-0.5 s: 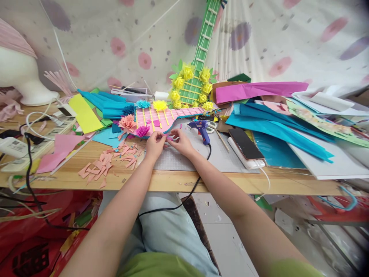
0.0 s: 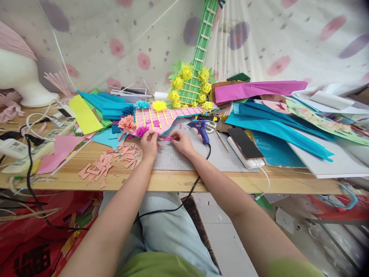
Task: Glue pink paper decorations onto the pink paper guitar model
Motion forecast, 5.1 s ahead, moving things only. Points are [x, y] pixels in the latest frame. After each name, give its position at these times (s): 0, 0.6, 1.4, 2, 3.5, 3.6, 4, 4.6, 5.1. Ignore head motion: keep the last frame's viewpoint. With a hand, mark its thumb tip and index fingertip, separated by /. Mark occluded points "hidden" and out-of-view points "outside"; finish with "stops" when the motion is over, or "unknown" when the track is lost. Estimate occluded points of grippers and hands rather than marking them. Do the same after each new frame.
blue hot glue gun: [201, 127] [201, 127] [199, 125] [189, 130] [203, 125] [202, 125] stops
small pink paper piece: [160, 138] [110, 98] [162, 135] [162, 134] [161, 134] [160, 134] [163, 140] [162, 133] [157, 131]
left hand: [156, 133]/[155, 134] [104, 96]/[112, 103] [168, 139]/[165, 141] [162, 135]/[160, 137] [160, 136]/[157, 139] [159, 136]/[156, 139] [159, 141]/[157, 141] [153, 141]/[158, 141] [152, 134]/[153, 126]
right hand: [171, 140]/[170, 139] [175, 140]/[172, 135] [193, 130]/[198, 129] [181, 135]/[186, 141] [194, 127]/[197, 130] unknown

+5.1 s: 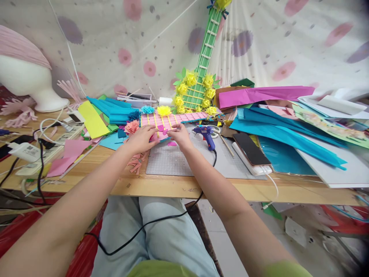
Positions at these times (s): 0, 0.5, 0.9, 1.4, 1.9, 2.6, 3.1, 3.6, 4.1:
small pink paper piece: [162, 135] [157, 134] [154, 134] [151, 135] hidden hidden hidden hidden hidden
left hand: [157, 139]/[158, 131] [151, 144]/[153, 137] [149, 145]/[153, 138] [148, 145]/[153, 138] [134, 143]/[140, 135] [132, 143]/[136, 137] [164, 146]/[170, 143] [166, 146]/[168, 140] [165, 147]/[167, 141]
right hand: [167, 133]/[173, 128] [161, 129]/[164, 124] [156, 132]/[159, 127] [155, 134]/[156, 129] [155, 138]/[153, 128] [164, 134]/[163, 123] [203, 123]/[206, 123] [216, 126]/[216, 128] [199, 137]/[204, 140]

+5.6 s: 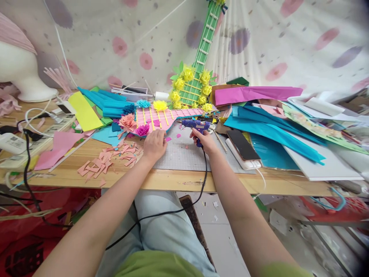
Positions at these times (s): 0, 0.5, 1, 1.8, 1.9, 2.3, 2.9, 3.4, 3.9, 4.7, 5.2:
blue hot glue gun: [196, 125] [198, 125] [194, 133] [189, 135] [189, 135] [190, 135] [202, 128] stops
small pink paper piece: hidden hidden [165, 139] [166, 139] [166, 139] [166, 139] [165, 140] [162, 130] [171, 121] [173, 129] [176, 128]
left hand: [163, 139]/[165, 135] [165, 136]/[166, 139] [166, 137]/[164, 139] [167, 137]/[165, 139] [167, 137]/[165, 139] [168, 137]/[166, 140] [168, 138]/[165, 138] [163, 130]/[159, 131] [171, 121]/[169, 126] [123, 108]/[128, 111] [133, 115]/[126, 110]
right hand: [192, 129]/[192, 136] [193, 129]/[193, 136] [188, 137]/[192, 143] [183, 139]/[190, 145] [184, 139]/[190, 144] [184, 138]/[190, 144] [196, 131]/[200, 136] [208, 119]/[214, 117] [171, 124]/[173, 125] [172, 129]/[176, 129] [177, 128]/[184, 125]

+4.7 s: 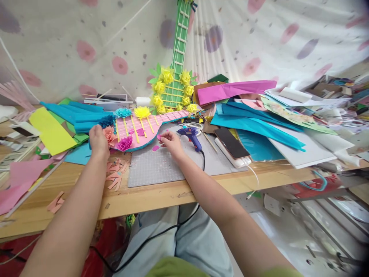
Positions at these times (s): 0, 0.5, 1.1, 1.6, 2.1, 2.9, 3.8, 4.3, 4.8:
pink paper guitar with flowers: [142, 126] [150, 128] [149, 127] [148, 128] [148, 128] [148, 128] [148, 128] [147, 128] [145, 130]
small pink paper piece: [159, 138] [163, 136] [147, 149] [141, 146] [141, 144] hidden hidden hidden hidden
left hand: [99, 123]/[105, 124] [111, 129]/[102, 124] [140, 145]/[141, 130] [137, 145]/[139, 130] [137, 145]/[139, 130] [95, 132]/[91, 125] [93, 135]/[92, 130] [90, 135]/[89, 130] [88, 135]/[86, 130]
right hand: [158, 138]/[162, 137] [163, 135]/[170, 131] [150, 150]/[153, 143] [144, 149]/[147, 138] [141, 148]/[142, 141] [163, 140]/[166, 137] [140, 149]/[142, 148] [155, 144]/[160, 140] unknown

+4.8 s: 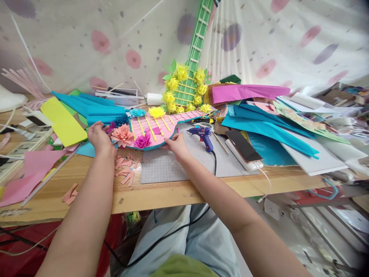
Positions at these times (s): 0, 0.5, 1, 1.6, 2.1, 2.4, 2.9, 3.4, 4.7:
pink paper guitar with flowers: [158, 126] [156, 121] [159, 97] [142, 115] [134, 120] [140, 120] stops
small pink paper piece: hidden hidden hidden hidden hidden hidden hidden [184, 151] [187, 143]
left hand: [101, 128]/[100, 123] [91, 129]/[91, 126] [92, 130]/[90, 125] [88, 130]/[85, 125] [100, 126]/[98, 120] [108, 128]/[104, 121] [150, 127]/[150, 119] [180, 147]/[179, 146] [190, 145]/[188, 146]

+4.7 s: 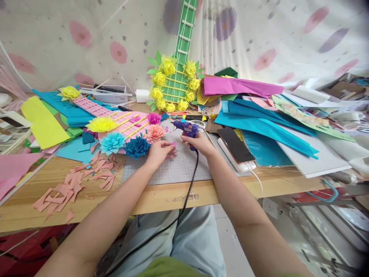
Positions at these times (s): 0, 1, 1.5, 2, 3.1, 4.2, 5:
blue hot glue gun: [189, 130] [197, 136] [196, 136] [198, 136] [195, 129] stops
small pink paper piece: [174, 144] [173, 145] [174, 145] [174, 145] [151, 116] [160, 113] [161, 123]
left hand: [177, 146]/[175, 146] [176, 144]/[173, 146] [175, 145]/[173, 146] [175, 145]/[173, 147] [152, 117]/[151, 116] [157, 111]/[156, 107] [157, 121]/[162, 114]
right hand: [180, 138]/[183, 137] [192, 143]/[199, 146] [191, 142]/[198, 146] [193, 142]/[200, 145] [196, 121]/[207, 112] [162, 113]/[166, 115] [164, 125]/[167, 122]

